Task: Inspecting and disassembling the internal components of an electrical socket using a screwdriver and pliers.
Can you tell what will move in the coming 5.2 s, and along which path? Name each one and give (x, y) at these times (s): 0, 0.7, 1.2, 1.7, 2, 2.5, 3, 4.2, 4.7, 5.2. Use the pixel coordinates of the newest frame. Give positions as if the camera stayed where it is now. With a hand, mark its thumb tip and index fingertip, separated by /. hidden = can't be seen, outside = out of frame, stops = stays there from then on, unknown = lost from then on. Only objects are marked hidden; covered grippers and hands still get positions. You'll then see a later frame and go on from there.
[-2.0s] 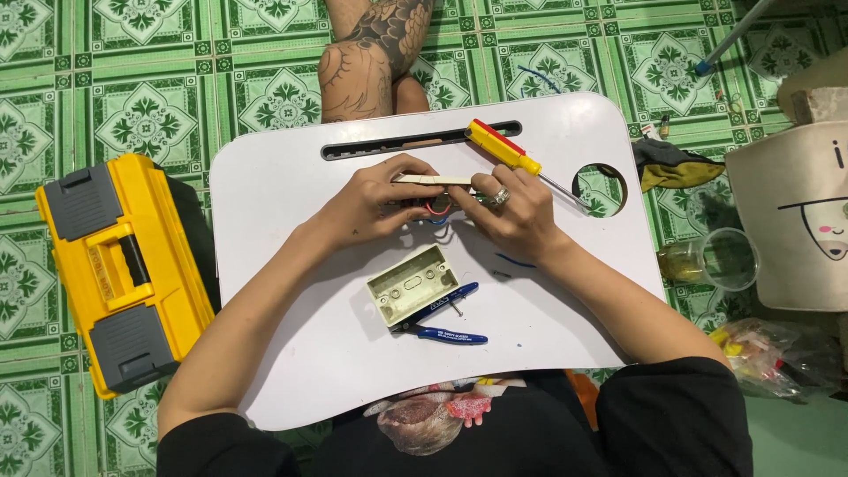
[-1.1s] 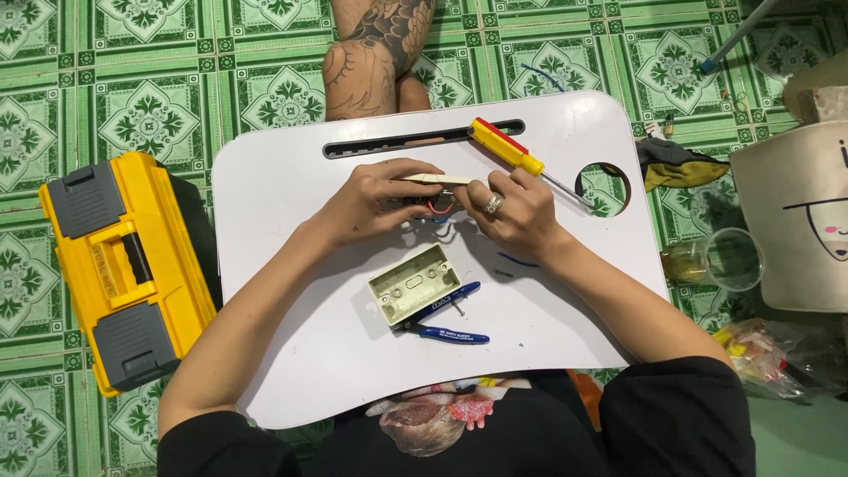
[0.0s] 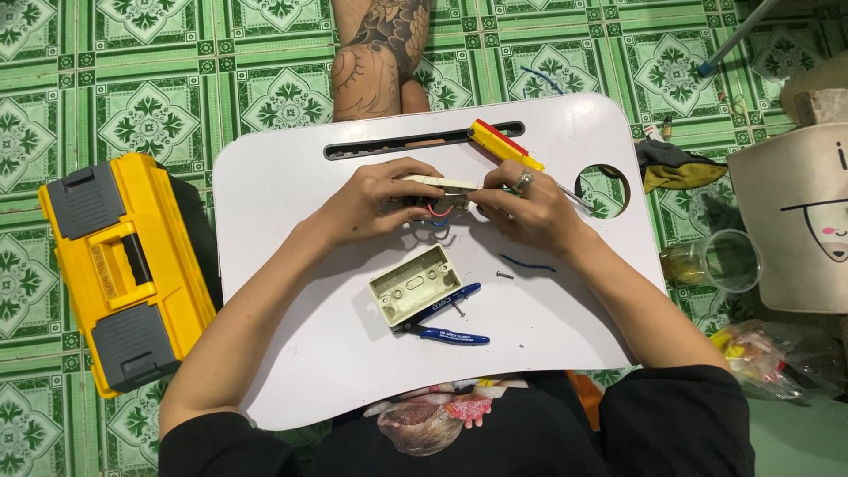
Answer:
cream socket faceplate with wires: (439, 188) (438, 187) (439, 190) (435, 190) (434, 190) (433, 191) (433, 188) (436, 188) (428, 191) (425, 200)
green-handled screwdriver: hidden hidden hidden hidden hidden (491, 203) (491, 202) (496, 196) (548, 172) (557, 187)
left hand: (430, 210)/(444, 194) (429, 210)/(439, 195) (430, 211)/(439, 197) (431, 211)/(439, 195) (430, 212)/(439, 197) (429, 213)/(440, 196) (429, 211)/(440, 192) (428, 212)/(438, 199) (425, 188)/(428, 177) (435, 214)/(434, 173)
right hand: (480, 197)/(471, 198) (476, 197)/(474, 196) (468, 200)/(476, 191) (477, 201)/(476, 198) (476, 204)/(472, 199) (473, 200)/(470, 191) (478, 198)/(472, 189) (467, 201)/(484, 186) (516, 165)/(512, 155) (526, 178)/(527, 169)

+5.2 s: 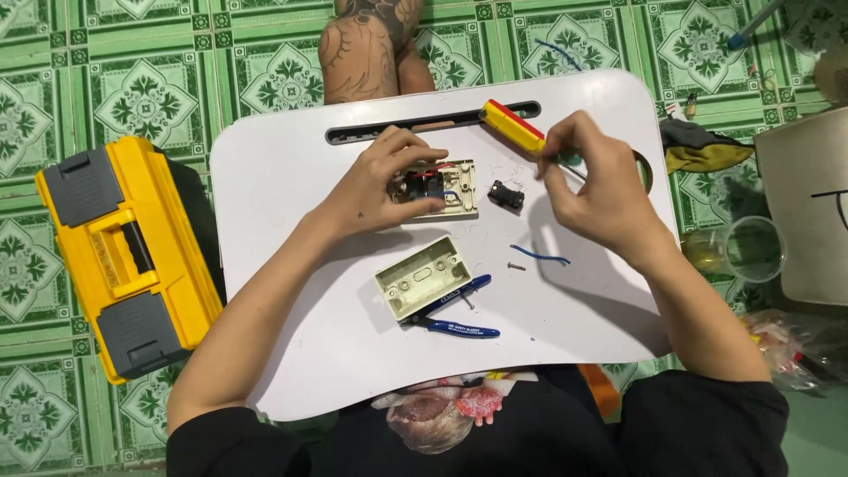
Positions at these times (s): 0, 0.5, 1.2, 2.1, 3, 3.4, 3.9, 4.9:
cream socket faceplate with wires: (435, 189) (436, 189) (445, 199) (444, 220) (441, 219) (439, 203) (433, 189) (437, 184)
green-handled screwdriver: (578, 176) hidden hidden hidden (509, 232) hidden hidden (513, 192)
small black socket module: (505, 196) (506, 194) (497, 191) (467, 214) (463, 215) (458, 199) (449, 183) (448, 188)
left hand: (445, 205)/(444, 160) (443, 212)/(444, 164) (446, 229)/(458, 159) (439, 254)/(465, 159) (442, 253)/(466, 170) (448, 231)/(457, 162) (451, 211)/(458, 155) (446, 202)/(455, 177)
right hand: (544, 166)/(545, 157) (510, 206)/(508, 179) (500, 206)/(496, 187) (477, 217)/(470, 218) (474, 232)/(468, 226) (469, 221)/(466, 207) (462, 213)/(457, 190) (501, 195)/(499, 184)

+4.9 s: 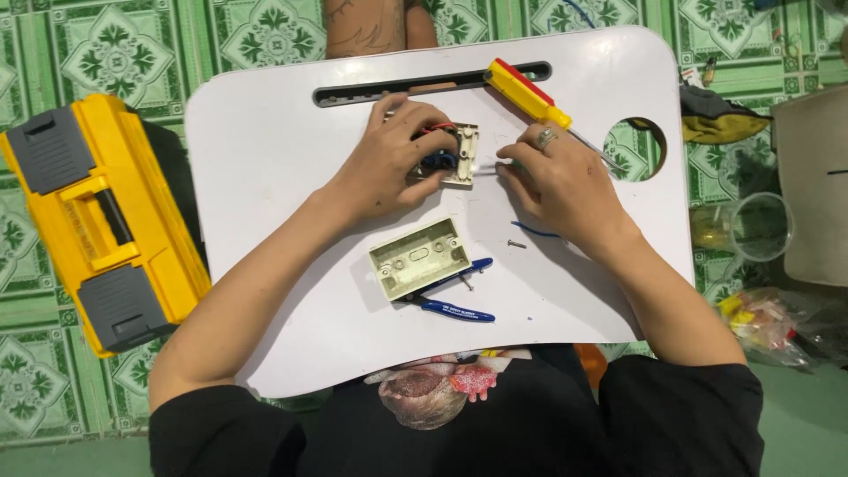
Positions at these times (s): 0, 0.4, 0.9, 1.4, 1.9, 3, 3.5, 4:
green-handled screwdriver: (519, 166) (537, 164) stops
right hand: (505, 166)/(503, 154) (491, 278)/(490, 280) (487, 269)/(477, 274) (495, 168)/(484, 162) (470, 165)/(458, 168) (456, 182)/(453, 173) (467, 184)/(457, 166) (522, 137)/(512, 120)

